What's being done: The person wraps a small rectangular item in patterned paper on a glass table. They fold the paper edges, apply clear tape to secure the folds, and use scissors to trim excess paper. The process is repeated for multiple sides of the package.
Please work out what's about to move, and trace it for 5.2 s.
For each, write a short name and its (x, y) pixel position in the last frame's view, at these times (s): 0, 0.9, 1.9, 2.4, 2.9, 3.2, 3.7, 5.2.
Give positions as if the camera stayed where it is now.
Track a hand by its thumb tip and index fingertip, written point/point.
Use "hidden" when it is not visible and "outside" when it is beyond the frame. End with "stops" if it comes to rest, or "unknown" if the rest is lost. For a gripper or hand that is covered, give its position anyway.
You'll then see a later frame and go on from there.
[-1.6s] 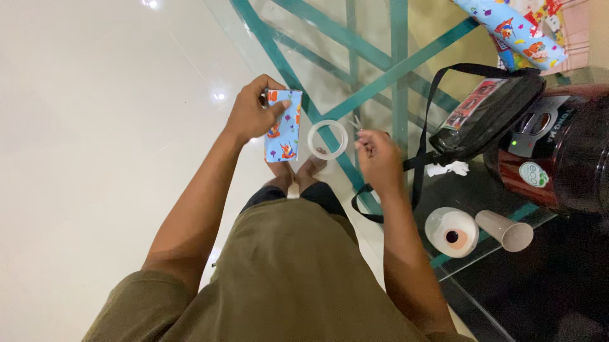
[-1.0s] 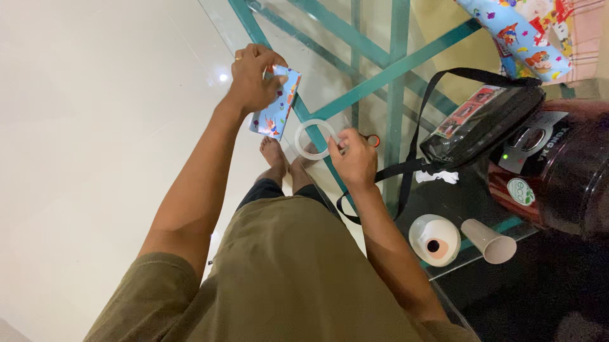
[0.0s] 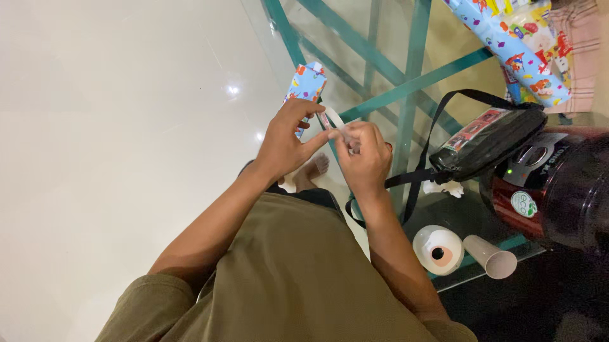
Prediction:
roll of clear tape: (336, 126) (317, 154) (310, 130) (310, 125) (320, 124) (323, 130) (321, 136) (331, 138)
scissors with black and red handles: (388, 147) (388, 147) (365, 146) (369, 152) (317, 180) (302, 171) (306, 165) hidden
left hand: (332, 134)/(321, 109) (304, 145)/(303, 144) (284, 129)/(288, 130) (282, 126)/(280, 129) (289, 125)/(291, 126) (293, 127)/(294, 130) (297, 129)/(299, 132) (311, 146)/(312, 146)
right hand: (336, 133)/(350, 133) (324, 162)/(330, 150) (365, 156)/(374, 141) (365, 162)/(377, 153) (322, 186)/(312, 171) (309, 181)/(296, 169) (307, 174)/(299, 165) (343, 141)/(346, 139)

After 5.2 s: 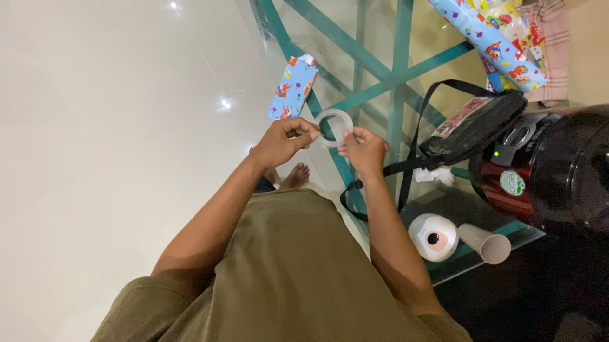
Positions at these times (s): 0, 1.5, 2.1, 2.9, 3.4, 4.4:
small box wrapped in blue patterned paper: (293, 88) (296, 95) (309, 129) (323, 166) (285, 202) (189, 200)
roll of clear tape: (334, 127) (332, 146) stops
left hand: (315, 135)/(316, 136) (311, 109)/(278, 80) (318, 113)/(301, 97) (340, 160)/(343, 129) (317, 183)/(336, 162) (294, 173)/(320, 161)
right hand: (344, 131)/(347, 130) (344, 137)/(341, 135) (357, 129)/(352, 125) (380, 137)/(379, 134) (374, 156)/(377, 157) (332, 169)/(328, 172)

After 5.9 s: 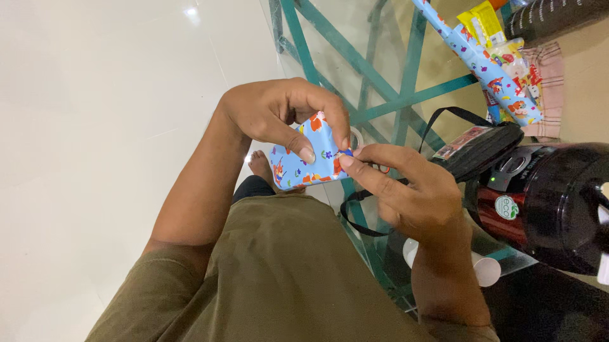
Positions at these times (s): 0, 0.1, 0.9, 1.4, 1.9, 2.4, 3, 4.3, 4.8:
small box wrapped in blue patterned paper: (310, 157) (311, 157) (321, 167) (356, 146) (344, 157) (333, 153) (332, 113) (363, 85) (363, 85)
roll of clear tape: (354, 139) (354, 139) (354, 139) (354, 139) (354, 139) (354, 139) (354, 139) (373, 125) (396, 123)
left hand: (311, 159)/(339, 145) (312, 160)/(338, 142) (317, 165)/(339, 144) (340, 153)/(356, 113) (326, 168)/(355, 150) (338, 160)/(352, 149) (309, 115)/(303, 97) (307, 109)/(293, 94) (341, 145)/(337, 136)
right hand: (363, 171)/(347, 160) (368, 172)/(347, 157) (336, 186)/(347, 155) (337, 162)/(347, 122) (343, 159)/(342, 134) (342, 159)/(340, 134) (362, 118)/(371, 98) (352, 152)/(349, 141) (338, 146)/(344, 142)

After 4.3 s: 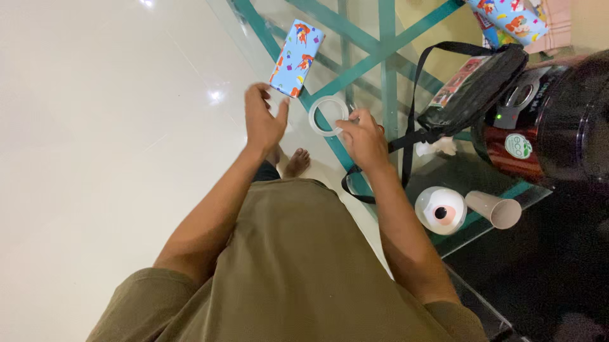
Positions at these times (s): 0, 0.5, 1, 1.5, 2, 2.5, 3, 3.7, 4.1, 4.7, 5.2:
roll of clear tape: (328, 116) (329, 119) (323, 150) (331, 148) (337, 143) (337, 131) (335, 120) (341, 117) (339, 121) (326, 124) (331, 130)
scissors with black and red handles: (379, 128) (379, 128) (379, 128) (379, 128) (379, 128) (379, 128) (378, 139) (332, 169) (320, 151) (366, 126) (371, 133)
left hand: (287, 100)/(269, 87) (325, 132)/(321, 123) (319, 124)/(316, 116) (310, 109)/(313, 102) (311, 107)/(313, 113) (308, 112)/(313, 111) (300, 110)/(304, 112) (301, 109)/(307, 108) (302, 112)/(306, 112) (306, 121)/(308, 122) (313, 130)/(315, 130)
right hand: (344, 135)/(338, 124) (322, 134)/(327, 129) (357, 122)/(350, 111) (343, 137)/(345, 122) (346, 132)/(348, 119) (361, 124)/(363, 104) (372, 147)/(384, 141) (331, 174)/(319, 158) (318, 159)/(308, 145) (357, 138)/(370, 119) (356, 142)/(367, 114)

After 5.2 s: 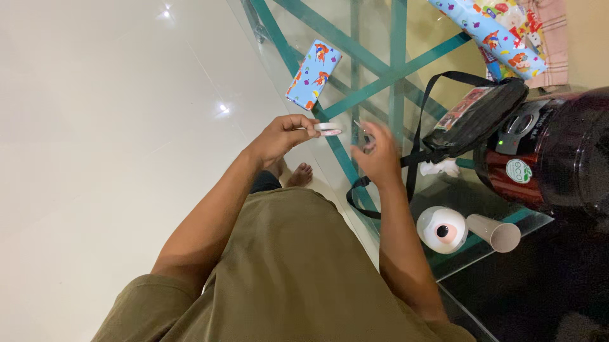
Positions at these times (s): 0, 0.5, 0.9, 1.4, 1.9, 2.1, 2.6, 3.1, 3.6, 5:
small box wrapped in blue patterned paper: (314, 75) (314, 75) (314, 75) (314, 75) (306, 86) (301, 112) (310, 143) (322, 187) (330, 195) (333, 193)
roll of clear tape: (327, 129) (350, 136) (345, 157) stops
scissors with black and red handles: (365, 138) (387, 146) stops
left hand: (310, 134)/(312, 135) (304, 121)/(307, 122) (312, 128)/(316, 130) (319, 141)/(304, 120) (306, 113)/(284, 88) (311, 124)/(292, 87) (323, 141)/(316, 113) (335, 159)/(340, 135) (339, 161)/(345, 139) (334, 164)/(343, 144)
right hand: (351, 149)/(362, 124) (365, 129)/(376, 121) (330, 132)/(327, 126) (343, 137)/(343, 139) (350, 132)/(354, 120) (348, 128)/(354, 115) (344, 125)/(344, 116) (359, 145)/(357, 145) (353, 148)/(356, 148) (348, 149)/(352, 145)

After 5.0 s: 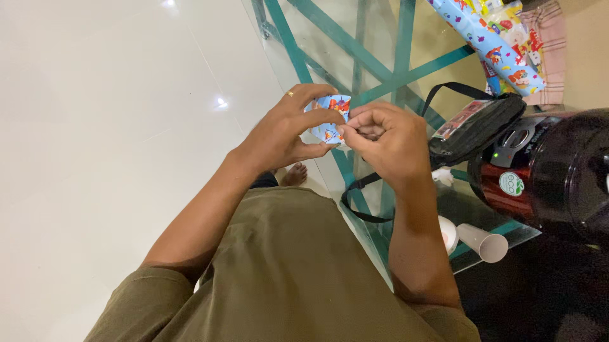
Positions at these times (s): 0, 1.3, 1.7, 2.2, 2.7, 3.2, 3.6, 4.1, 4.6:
small box wrapped in blue patterned paper: (330, 118) (335, 109) (325, 102) (323, 107) (324, 107) (327, 109) (326, 109) (334, 113) (339, 121)
left hand: (330, 145)/(340, 123) (335, 141)/(343, 106) (325, 136)/(329, 96) (327, 137)/(332, 103) (329, 137)/(334, 103) (325, 140)/(335, 106) (326, 137)/(334, 106) (332, 142)/(340, 111) (336, 149)/(349, 119)
right hand: (344, 130)/(348, 126) (364, 106)/(362, 103) (372, 109)/(368, 111) (340, 126)/(346, 121) (338, 125)/(342, 119) (332, 130)/(343, 119) (327, 128)/(344, 116) (346, 120)/(347, 109) (347, 142)/(355, 125)

